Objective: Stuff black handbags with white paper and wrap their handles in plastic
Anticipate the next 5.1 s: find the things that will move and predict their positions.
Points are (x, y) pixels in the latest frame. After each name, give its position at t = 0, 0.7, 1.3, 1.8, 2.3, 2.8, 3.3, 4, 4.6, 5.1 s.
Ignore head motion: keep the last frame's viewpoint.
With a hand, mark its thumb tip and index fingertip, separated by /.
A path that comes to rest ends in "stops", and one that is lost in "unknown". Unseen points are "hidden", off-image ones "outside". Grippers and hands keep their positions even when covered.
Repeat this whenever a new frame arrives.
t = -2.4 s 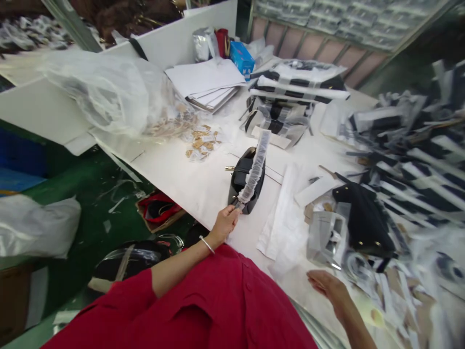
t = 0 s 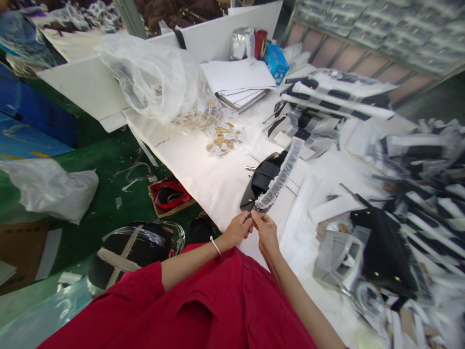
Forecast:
black handbag with plastic-wrapped handle: (266, 180) (261, 184) (269, 185) (241, 190) (247, 187) stops
left hand: (253, 218)/(253, 224) (240, 177)/(251, 165) (263, 175)/(272, 178) (247, 182)/(256, 174) (234, 192)/(245, 187) (233, 189)/(245, 189) (234, 184)/(241, 186) (231, 187)/(243, 188) stops
right hand: (254, 212)/(254, 219) (252, 218)/(269, 211) (266, 205)/(275, 208) (265, 209)/(278, 208) (238, 208)/(244, 189) (238, 200)/(242, 187) (239, 207)/(241, 190) (244, 190)/(241, 188) (243, 186)/(239, 189) (239, 205)/(235, 192)

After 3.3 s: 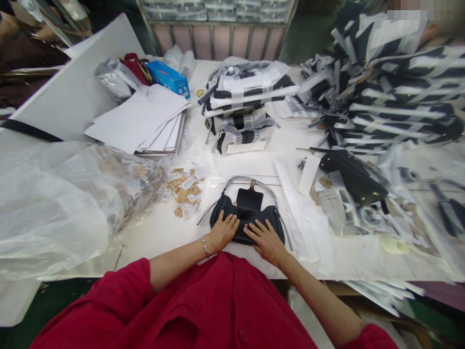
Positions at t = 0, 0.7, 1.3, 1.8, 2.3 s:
left hand: (233, 229)/(239, 222) (232, 232)/(242, 223) (231, 231)/(240, 223) (233, 233)/(242, 223) (240, 251)/(248, 236)
right hand: (254, 244)/(244, 229) (245, 225)/(241, 225) (243, 225)/(241, 228) (254, 244)/(241, 238) (249, 245)/(242, 233)

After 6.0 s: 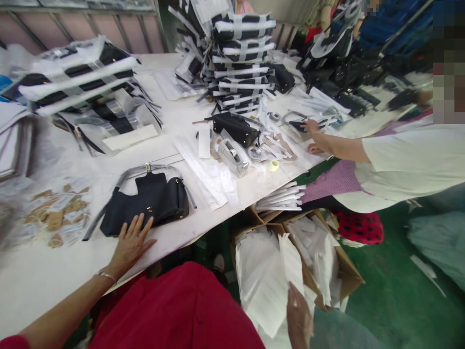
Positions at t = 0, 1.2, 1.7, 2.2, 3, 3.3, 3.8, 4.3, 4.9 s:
black handbag with plastic-wrapped handle: (145, 206) (162, 210) (150, 207) (149, 210) (140, 210) (143, 208) (145, 208) (141, 208) (146, 208)
white protective paper sheet: (292, 269) hidden hidden (178, 188) (142, 202) (137, 205) (141, 203) stops
left hand: (153, 236)/(151, 220) (155, 248)/(150, 224) (152, 245)/(150, 225) (160, 244)/(155, 221) (140, 243)/(144, 227) (138, 242)/(145, 228) (134, 243)/(143, 229) (123, 246)/(134, 235) (129, 240)/(136, 235)

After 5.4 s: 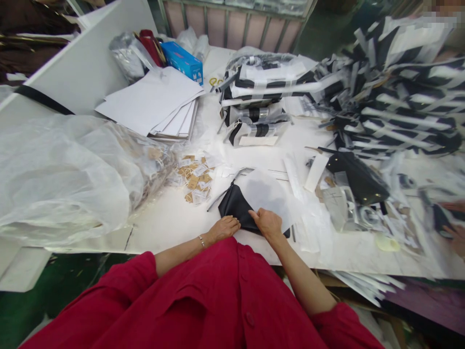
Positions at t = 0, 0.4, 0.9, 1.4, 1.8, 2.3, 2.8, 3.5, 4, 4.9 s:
white protective paper sheet: (264, 197) (269, 198) (266, 197) (263, 194) (257, 200) (255, 201) (257, 205) (257, 206) stops
left hand: (236, 229)/(241, 226) (236, 230)/(241, 227) (237, 229)/(244, 225) (241, 227)/(250, 222) (241, 228)/(250, 224) (237, 228)/(243, 225) (238, 229)/(242, 227) (250, 234)/(254, 229) (251, 219)/(251, 219) (252, 216)/(251, 217)
right hand: (251, 210)/(259, 217) (253, 214)/(256, 214) (259, 216)/(261, 209) (265, 210)/(261, 207) (259, 227)/(254, 216) (258, 231)/(253, 225) (266, 227)/(255, 220) (251, 233)/(251, 217) (258, 217)/(254, 215) (255, 219)/(254, 220)

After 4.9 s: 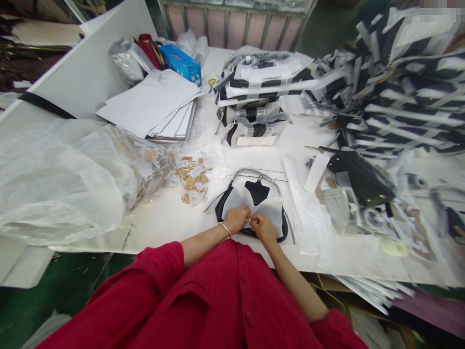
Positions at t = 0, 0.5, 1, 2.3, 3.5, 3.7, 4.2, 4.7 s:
white protective paper sheet: (253, 210) (254, 208) (253, 205) (252, 217) (257, 217) (255, 217) (253, 218) (252, 220)
left hand: (249, 218)/(248, 219) (247, 214)/(246, 212) (245, 222)/(253, 214) (254, 212)/(255, 201) (255, 213)/(253, 203) (252, 208)/(251, 201) (251, 214)/(248, 198) (252, 210)/(243, 203)
right hand: (252, 221)/(251, 221) (252, 221)/(251, 219) (249, 220)/(249, 217) (255, 211)/(256, 203) (260, 183)/(261, 178) (255, 202)/(256, 197) (252, 215)/(259, 205) (257, 206)/(261, 214)

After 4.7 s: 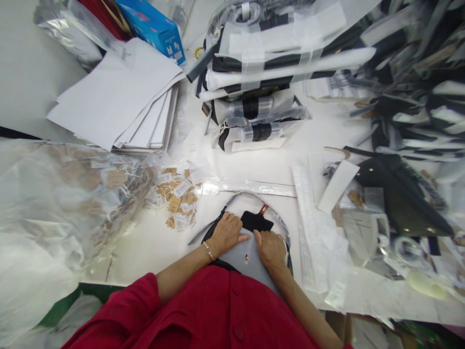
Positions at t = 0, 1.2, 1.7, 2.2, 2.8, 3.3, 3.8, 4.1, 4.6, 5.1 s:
black handbag with plastic-wrapped handle: (248, 247) (246, 257) (246, 258) (244, 265) (254, 244) (253, 247) (254, 250) (254, 247) stops
white protective paper sheet: (248, 252) (246, 261) (244, 261) (244, 265) (254, 243) stops
left hand: (249, 238)/(239, 228) (238, 234)/(239, 229) (235, 233)/(240, 230) (233, 276)/(243, 267) (244, 265)/(251, 263) (238, 268)/(244, 266) (239, 267)/(246, 267) (236, 268)/(245, 268) (238, 276)/(251, 268) (236, 257)/(250, 256)
right hand: (256, 233)/(260, 240) (253, 259)/(243, 254) (248, 270)/(243, 258) (245, 261)/(240, 258) (255, 246)/(251, 243) (253, 253)/(253, 251) (251, 248)/(252, 256) (252, 248)/(252, 254) (255, 256)/(253, 255) (265, 278)/(258, 263)

